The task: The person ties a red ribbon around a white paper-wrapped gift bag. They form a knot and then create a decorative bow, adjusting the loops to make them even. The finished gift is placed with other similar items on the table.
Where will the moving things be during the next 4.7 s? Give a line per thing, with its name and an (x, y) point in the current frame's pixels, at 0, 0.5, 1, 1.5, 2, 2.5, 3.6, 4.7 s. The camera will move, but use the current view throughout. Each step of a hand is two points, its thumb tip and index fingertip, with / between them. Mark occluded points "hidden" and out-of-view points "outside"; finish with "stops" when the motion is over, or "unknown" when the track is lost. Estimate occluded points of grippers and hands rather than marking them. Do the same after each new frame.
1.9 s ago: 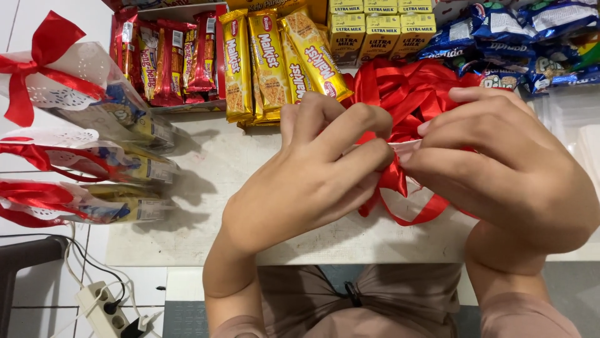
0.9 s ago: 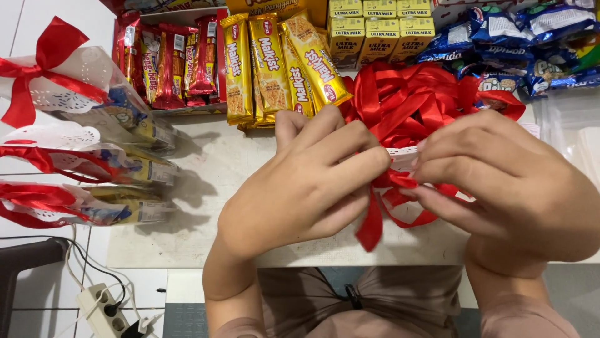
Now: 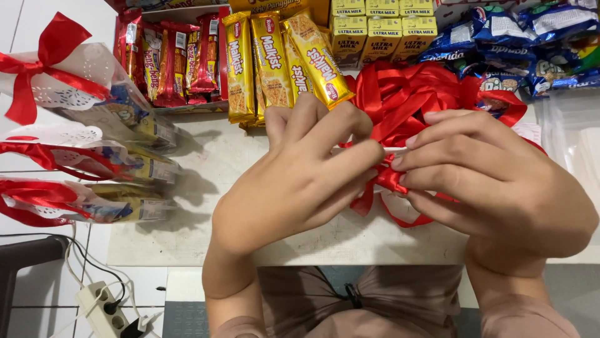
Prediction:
red satin ribbon: (388, 176) (392, 175) (402, 178) (407, 177) (404, 176) (395, 167) (399, 164) (388, 157)
gift bag with white paper doily: (396, 161) (397, 160) (403, 159) (403, 165) (406, 163) (397, 176) stops
left hand: (369, 163)/(364, 157) (372, 174)/(368, 166) (375, 175)/(400, 154) (373, 176)/(391, 162) (377, 171)/(379, 173) (371, 167)/(382, 155) (363, 165)/(384, 143) (348, 190)/(385, 164)
right hand: (405, 198)/(409, 182) (414, 202)/(417, 180) (414, 195)/(419, 180) (429, 189)/(424, 173) (416, 185)/(417, 174) (437, 186)/(424, 170) (440, 177)/(423, 156) (448, 176)/(426, 155)

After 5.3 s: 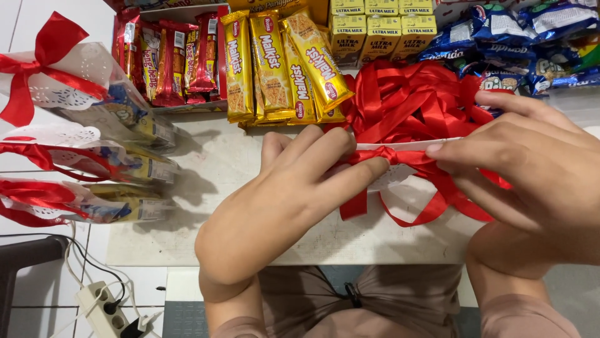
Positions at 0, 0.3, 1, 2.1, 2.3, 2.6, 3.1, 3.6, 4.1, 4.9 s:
red satin ribbon: (387, 155) (387, 156) (383, 157) (414, 156) (421, 160) (410, 153) (420, 137) (412, 134) (420, 132) (385, 146)
gift bag with white paper doily: (396, 173) (396, 173) (395, 170) (392, 173) (396, 177) (406, 168) (394, 170) (389, 167) (410, 156) (382, 169)
left hand: (342, 185)/(381, 162) (334, 183)/(380, 167) (307, 168)/(355, 151) (350, 163)/(400, 141) (362, 169)/(406, 145) (365, 180)/(396, 161) (351, 163)/(397, 136) (354, 164)/(395, 127) (359, 177)/(401, 142) (334, 161)/(360, 145)
right hand: (455, 171)/(433, 147) (455, 177)/(424, 159) (451, 187)/(425, 158) (455, 169)/(427, 147) (456, 171)/(430, 146) (452, 171)/(435, 142) (446, 174)/(465, 124) (443, 197)/(419, 160) (398, 225)/(388, 199) (450, 150)/(474, 120)

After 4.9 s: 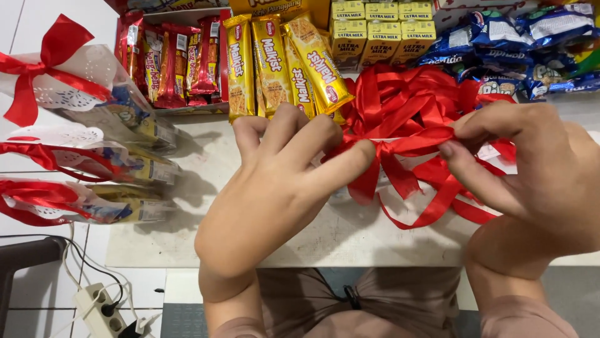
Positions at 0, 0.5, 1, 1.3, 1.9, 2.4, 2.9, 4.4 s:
red satin ribbon: (385, 148) (385, 148) (382, 144) (383, 143) (384, 137) (386, 143) (384, 143) (384, 167)
gift bag with white paper doily: (382, 171) (386, 170) (386, 169) (387, 169) (390, 165) (390, 168) (390, 167) (397, 177)
left hand: (336, 163)/(362, 147) (339, 171)/(362, 158) (337, 171)/(361, 151) (340, 162)/(359, 152) (336, 152)/(366, 136) (356, 156)/(367, 143) (339, 141)/(353, 142) (373, 172)/(357, 165)
right hand: (449, 153)/(472, 124) (439, 152)/(457, 122) (447, 150)/(450, 126) (447, 152)/(447, 130) (456, 149)/(465, 120) (469, 177)/(476, 115) (429, 168)/(429, 135) (448, 157)/(438, 139)

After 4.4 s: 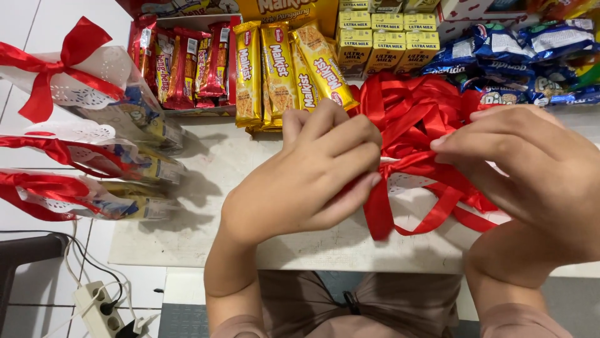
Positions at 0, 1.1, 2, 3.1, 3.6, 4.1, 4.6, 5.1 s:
red satin ribbon: (386, 169) (384, 152) (380, 153) (381, 174) (395, 140) (384, 139) (404, 141) (378, 156)
gift bag with white paper doily: (398, 180) (396, 173) (386, 176) (389, 192) (406, 164) (364, 166) (374, 162) (361, 157)
left hand: (375, 173)/(360, 167) (355, 161)/(334, 151) (324, 143)/(327, 112) (357, 220)/(374, 168) (375, 145)/(370, 137) (368, 130)/(360, 130) (361, 123)/(346, 130) (353, 138)/(344, 129)
right hand: (448, 161)/(439, 144) (465, 170)/(453, 147) (446, 185)/(444, 124) (452, 191)/(439, 147) (433, 149)/(419, 125) (416, 186)/(398, 177) (484, 265)/(491, 238) (480, 268)/(485, 289)

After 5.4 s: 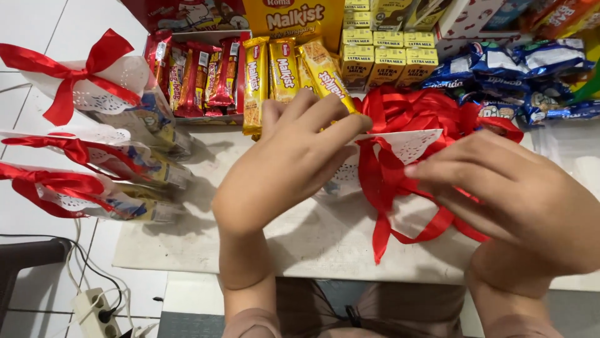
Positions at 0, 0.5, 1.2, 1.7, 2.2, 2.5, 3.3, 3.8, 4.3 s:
red satin ribbon: (377, 169) (370, 164) (373, 149) (374, 155) (366, 161) (371, 165) (377, 178) (382, 173) (373, 170)
gift bag with white paper doily: (356, 167) (379, 163) (382, 161) (393, 156) (383, 154) (383, 155) (390, 150) (358, 151) (359, 147)
left hand: (352, 143)/(356, 136) (361, 136)/(356, 139) (346, 143)/(361, 148) (348, 139)/(381, 129) (351, 144)/(352, 128) (336, 163)/(348, 146) (361, 182)/(371, 158) (376, 210)/(388, 141) (364, 195)/(374, 151)
right hand: (439, 204)/(411, 176) (422, 193)/(408, 157) (451, 152)/(448, 122) (457, 141)/(435, 119) (392, 195)/(360, 186) (401, 202)/(378, 191) (392, 190)/(382, 158) (394, 170)/(399, 154) (378, 184)/(387, 155)

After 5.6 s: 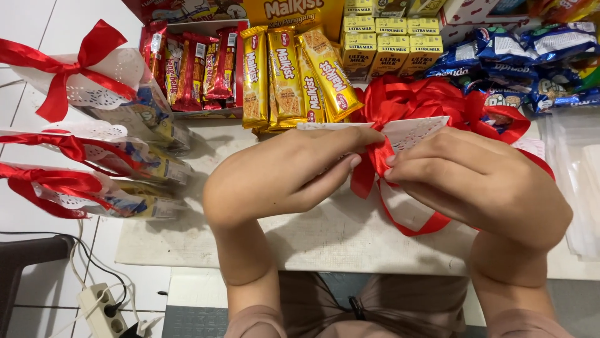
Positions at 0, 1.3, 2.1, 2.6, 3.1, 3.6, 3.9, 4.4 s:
red satin ribbon: (378, 155) (355, 178) (374, 170) (390, 162) (381, 169) (379, 162) stops
gift bag with white paper doily: (394, 138) (370, 142) (382, 147) (390, 141) (381, 148) (385, 142) stops
left hand: (352, 167)/(380, 142) (343, 174)/(361, 162) (359, 181)/(360, 161) (362, 185)/(363, 164) (367, 193)/(350, 175) (346, 168)/(353, 156) (355, 165)/(351, 155) (361, 165)/(349, 160)
right hand: (405, 191)/(394, 172) (399, 201)/(351, 156) (382, 198)/(374, 173) (381, 186)/(375, 188) (356, 210)/(364, 207) (369, 187)/(385, 172) (386, 193)/(399, 186) (396, 167)/(399, 149)

